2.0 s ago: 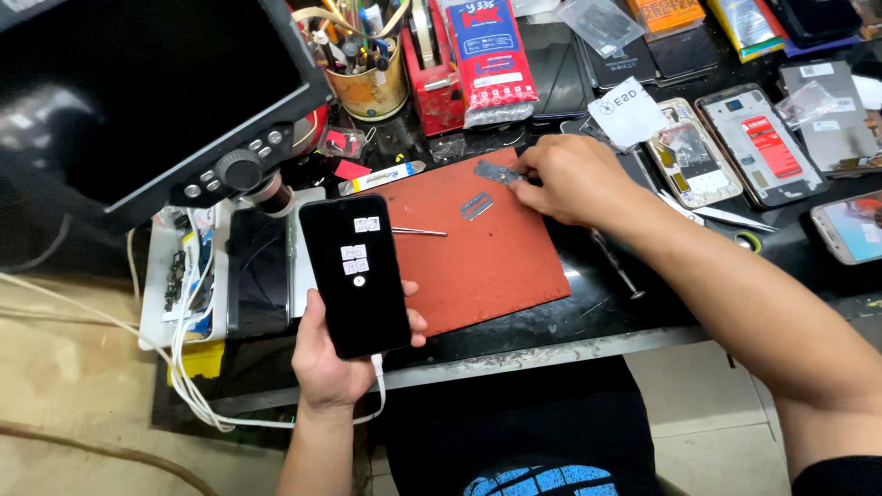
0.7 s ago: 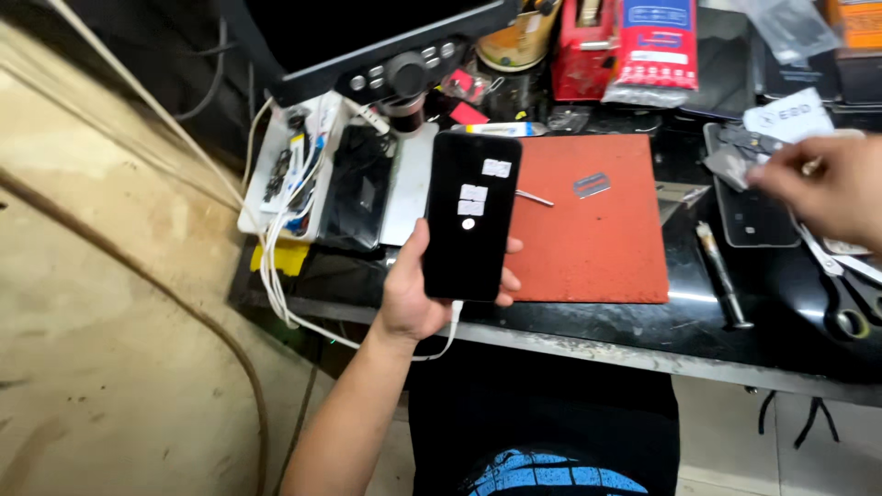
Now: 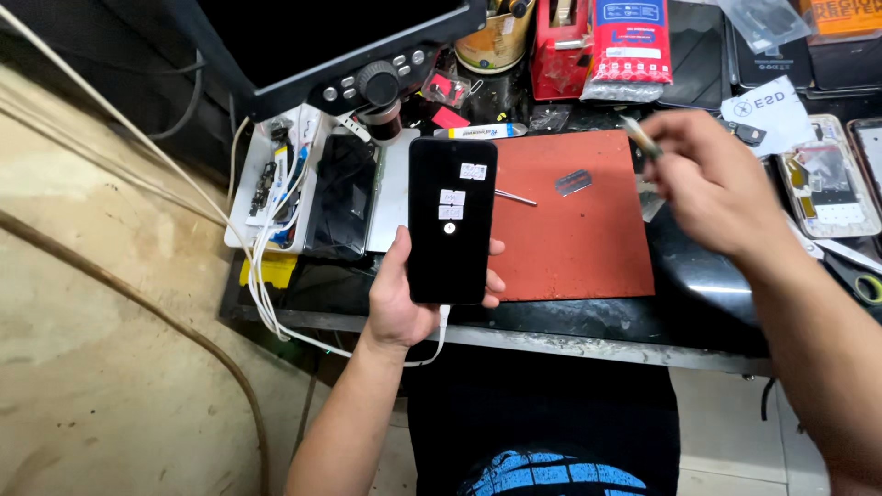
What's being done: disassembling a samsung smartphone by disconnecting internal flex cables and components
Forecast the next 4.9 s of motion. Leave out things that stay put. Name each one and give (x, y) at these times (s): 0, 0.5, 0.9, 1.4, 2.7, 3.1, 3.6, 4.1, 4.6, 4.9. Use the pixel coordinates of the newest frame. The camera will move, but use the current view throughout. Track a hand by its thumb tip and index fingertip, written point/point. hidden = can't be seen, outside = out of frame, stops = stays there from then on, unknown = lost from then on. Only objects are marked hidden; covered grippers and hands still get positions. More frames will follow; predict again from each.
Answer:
Samsung smartphone with open back: (451, 220) (454, 219) (452, 220) (452, 220) (452, 222) (452, 222) (452, 222) (455, 220) (461, 211) (463, 203)
syringe-shaped brush tool: (650, 149) (607, 210) (594, 212) (629, 163) (659, 138) (657, 139) (656, 140) (619, 145) (611, 170) (615, 173)
right hand: (663, 163)/(640, 140) (586, 220)/(586, 209) (582, 222)/(587, 214) (610, 176)/(632, 184) (639, 137)/(645, 139) (636, 139)/(642, 143) (636, 141)/(640, 142) (634, 165)/(620, 121) (615, 180)/(614, 145) (618, 175)/(625, 134)

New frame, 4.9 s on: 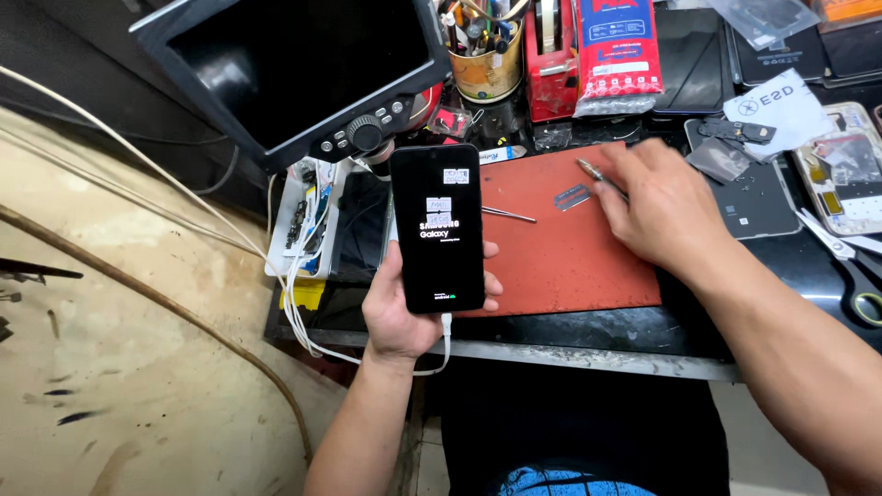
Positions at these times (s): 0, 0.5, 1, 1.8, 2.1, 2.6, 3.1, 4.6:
Samsung smartphone with open back: (438, 229) (447, 224) (473, 180) (480, 178) (480, 180) (475, 188) (478, 190) (456, 185)
white charging cable: (353, 361) (353, 355) (352, 354) (352, 345) (353, 341) (352, 353) stops
left hand: (392, 242)/(468, 229) (407, 242)/(473, 217) (423, 193)/(495, 184) (434, 188)/(508, 181) (434, 190)/(513, 189) (433, 201)/(504, 194) (439, 206)/(508, 196) (414, 199)/(495, 189)
right hand: (604, 188)/(607, 148) (608, 213)/(607, 203) (571, 248)/(580, 244) (558, 225)/(572, 224) (565, 214)/(579, 218) (611, 164)/(611, 176) (617, 163)/(617, 174) (542, 238)/(545, 244)

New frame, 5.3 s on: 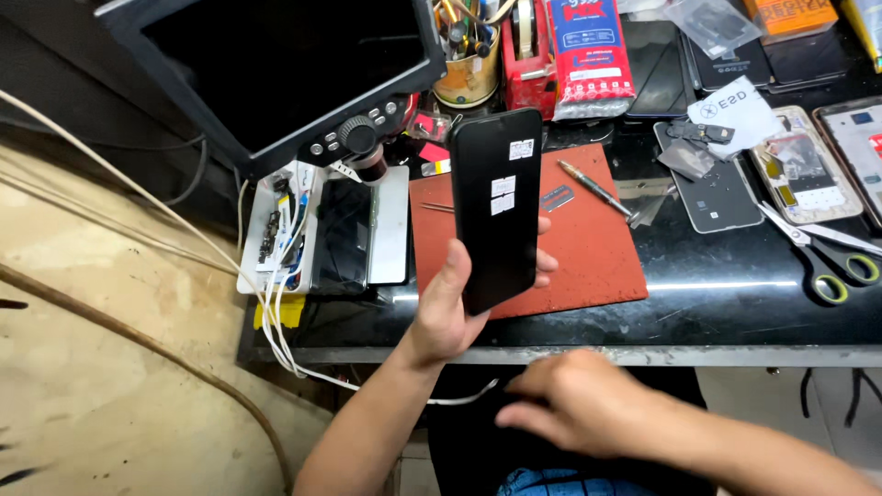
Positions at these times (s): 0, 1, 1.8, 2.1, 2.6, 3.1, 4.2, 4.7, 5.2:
Samsung smartphone with open back: (496, 209) (507, 137) (507, 143) (507, 143) (520, 145) (533, 147) (526, 150) (519, 151) (495, 148)
white charging cable: (351, 387) (300, 336) stops
syringe-shaped brush tool: (598, 193) (633, 172) (589, 222) (589, 220) (588, 221) (594, 226) (588, 225) (586, 226) (605, 212)
left hand: (448, 244)/(527, 221) (495, 153)/(485, 119) (482, 164)/(484, 127) (484, 165)/(483, 127) unknown
right hand: (499, 408)/(501, 393) (635, 179)/(624, 158) (586, 223)/(582, 210) (588, 219)/(584, 206) (588, 218)/(583, 208) (582, 226)/(581, 206) (588, 221)/(579, 198) (583, 224)/(578, 200) (599, 210)/(596, 191)

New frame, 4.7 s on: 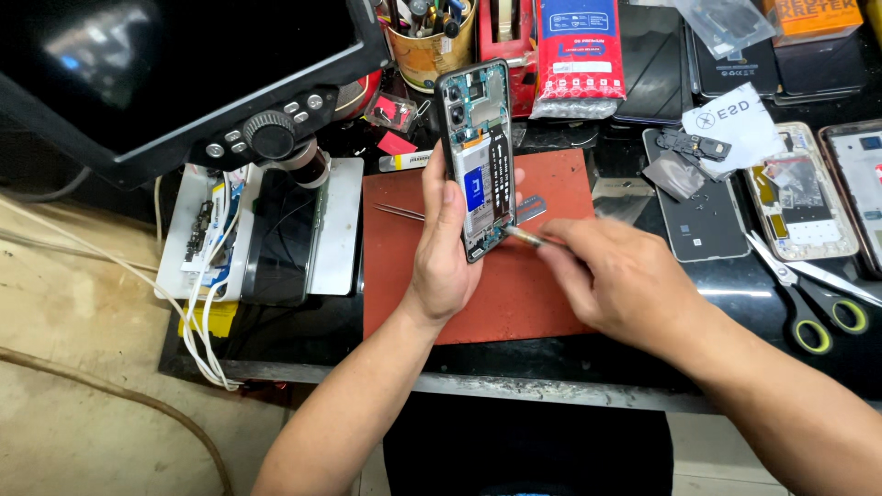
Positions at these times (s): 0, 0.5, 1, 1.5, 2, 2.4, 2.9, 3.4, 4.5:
Samsung smartphone with open back: (478, 161) (449, 155) (449, 156) (455, 164) (441, 162) (456, 314) (344, 319) (457, 166) (509, 127)
syringe-shaped brush tool: (554, 248) (576, 235) (580, 203) (589, 214) stops
metal tweezers: (409, 214) (409, 214) (409, 214) (409, 214) (409, 214) (409, 214) (355, 222) (574, 164) (581, 208)
left hand: (450, 191)/(453, 138) (415, 176)/(425, 129) (410, 171)/(439, 126) (413, 175)/(464, 129) (401, 177)/(460, 130) (396, 299)/(459, 276) (307, 340)/(336, 288) (478, 227)/(448, 132) (535, 200)/(487, 109)
right hand: (548, 253)/(545, 225) (566, 242)/(564, 219) (590, 216)/(580, 182) (648, 217)/(653, 191) outside (653, 244)/(656, 229) (411, 230)/(389, 202) (606, 196)/(593, 166) (580, 248)/(576, 241)

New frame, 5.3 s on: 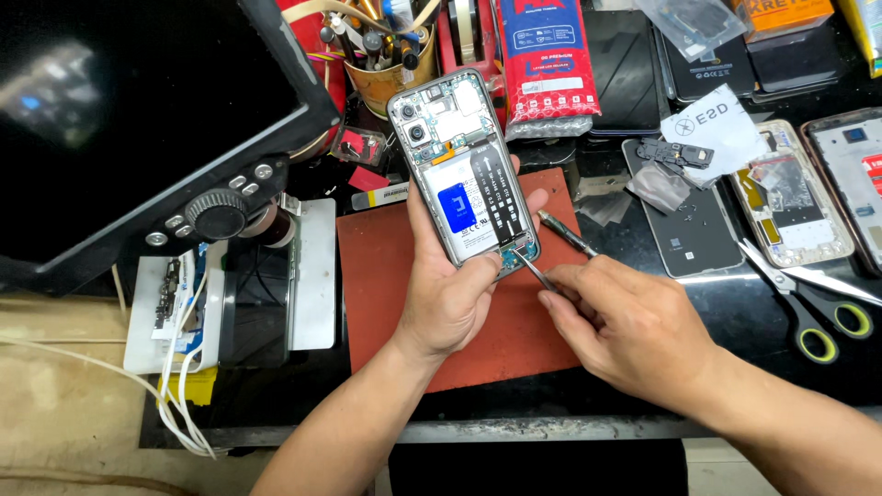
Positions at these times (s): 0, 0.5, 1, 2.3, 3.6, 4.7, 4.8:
metal tweezers: (549, 285) (551, 285) (554, 289) (577, 283) (571, 295) (573, 280) (577, 276)
left hand: (504, 256)/(439, 156) (499, 259)/(438, 156) (500, 263)/(442, 161) (500, 263)/(431, 163) (503, 270)/(442, 167) (489, 265)/(430, 160) (490, 271)/(433, 161)
right hand: (548, 296)/(548, 286) (549, 294)/(549, 283) (549, 292)/(551, 284) (576, 284)/(571, 277) (569, 297)/(567, 288) (571, 282)/(567, 269) (575, 279)/(572, 266)

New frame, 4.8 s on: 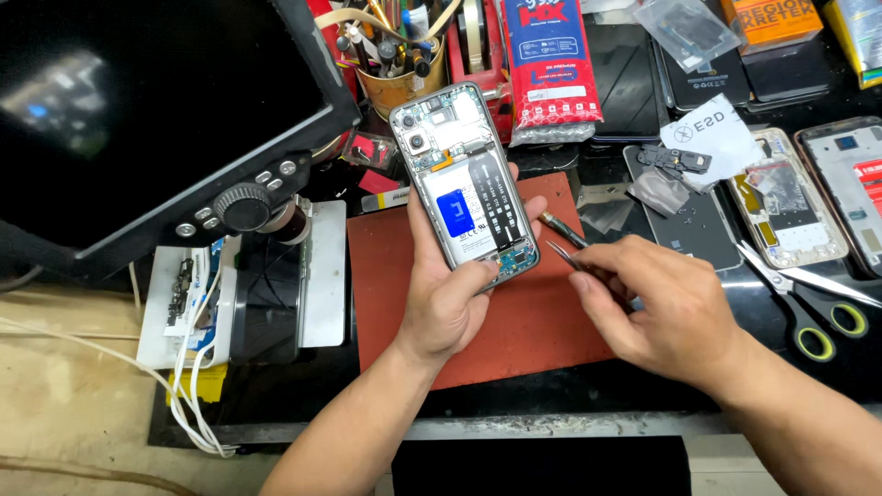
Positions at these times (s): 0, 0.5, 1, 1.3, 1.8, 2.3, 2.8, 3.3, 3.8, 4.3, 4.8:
Samsung smartphone with open back: (464, 187) (484, 196) (486, 197) (485, 198) (483, 198) (470, 198) (481, 200) stops
metal tweezers: (580, 267) (560, 290) (561, 291) (559, 290) (556, 286) (579, 278) (569, 286) (569, 285) (569, 285) (569, 285) (584, 286)
left hand: (497, 266)/(442, 162) (499, 268)/(458, 169) (497, 267)/(459, 168) (496, 256)/(463, 167) (493, 255)/(463, 168) (483, 251)/(451, 164) (494, 257)/(456, 167) (495, 252)/(462, 165) (492, 251)/(464, 167) (488, 249)/(465, 167) (507, 266)/(464, 173)
right hand: (577, 275)/(574, 263) (559, 297)/(555, 285) (553, 297)/(551, 287) (551, 295)/(553, 286) (549, 292)/(552, 284) (573, 286)/(576, 281) (572, 292)/(566, 285) (569, 292)/(565, 287) (564, 291)/(565, 287) (563, 292)/(567, 286) (572, 290)/(576, 284)

